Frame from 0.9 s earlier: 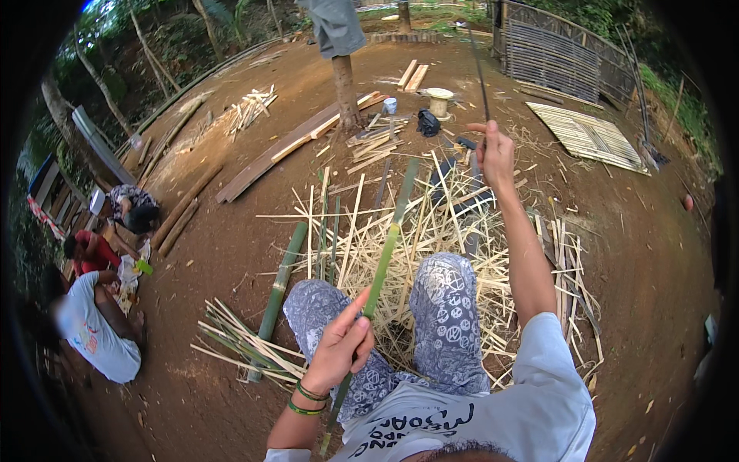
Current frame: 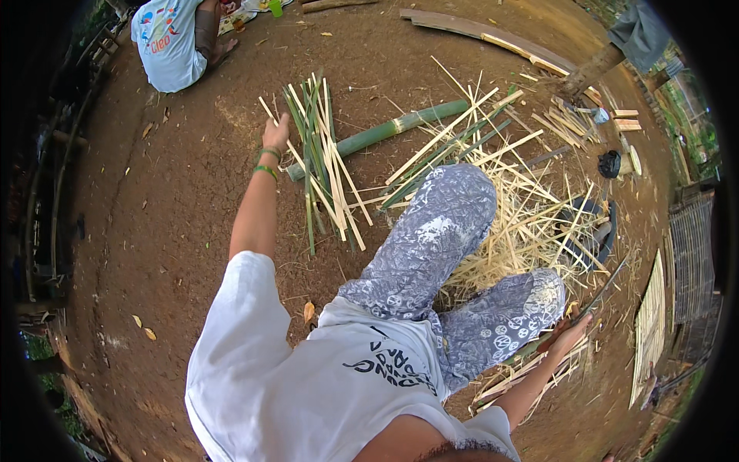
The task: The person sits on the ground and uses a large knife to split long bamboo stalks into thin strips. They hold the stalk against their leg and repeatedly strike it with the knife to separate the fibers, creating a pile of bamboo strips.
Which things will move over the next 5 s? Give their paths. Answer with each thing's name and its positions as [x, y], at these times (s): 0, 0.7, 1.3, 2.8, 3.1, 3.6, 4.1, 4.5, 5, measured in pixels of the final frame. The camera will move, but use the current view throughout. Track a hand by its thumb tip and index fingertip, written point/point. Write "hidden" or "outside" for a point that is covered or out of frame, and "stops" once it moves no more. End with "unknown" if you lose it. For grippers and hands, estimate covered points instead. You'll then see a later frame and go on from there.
bundle of green and pale bamboo strips: [322, 156] [322, 156] [322, 149] [328, 136] [339, 137] [361, 170] [368, 149] [402, 95] [614, 145]
left hand: [289, 116]/[271, 121] [300, 187]/[287, 196] [341, 169]/[324, 178] [334, 166]/[329, 168] [338, 189]/[334, 191] [344, 205]/[340, 209] [337, 199]/[334, 192] [333, 156]/[325, 146] [471, 120]/[473, 105]
right hand: [590, 316]/[573, 308] [474, 344]/[481, 343] [461, 368]/[470, 362] [447, 390]/[456, 380] [448, 379]/[458, 372] [447, 362]/[455, 362] [466, 341]/[467, 347] [529, 323]/[522, 328] [633, 210]/[621, 189]

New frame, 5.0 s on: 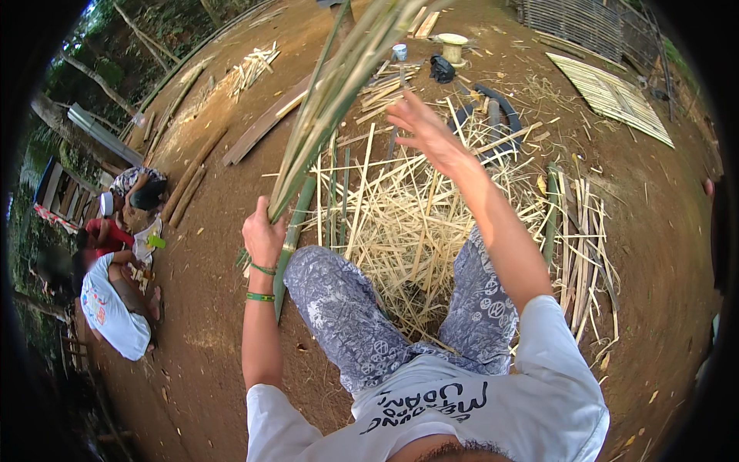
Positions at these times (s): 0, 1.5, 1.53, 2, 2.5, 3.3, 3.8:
bundle of green and pale bamboo strips: [327, 104] [373, 138] [374, 138] [362, 103] [376, 118] [369, 98] [355, 102]
left hand: [280, 214]/[268, 206] [375, 73]/[357, 55] [376, 75]/[356, 57] [387, 87]/[351, 65] [410, 107]/[381, 89] [388, 48]/[363, 26] [345, 31]/[341, 35]
right hand: [402, 103]/[406, 95] [345, 148]/[361, 115] [344, 153]/[364, 116] [348, 149]/[362, 126] [362, 160]/[374, 132] [345, 117]/[349, 114] [339, 89]/[335, 76]

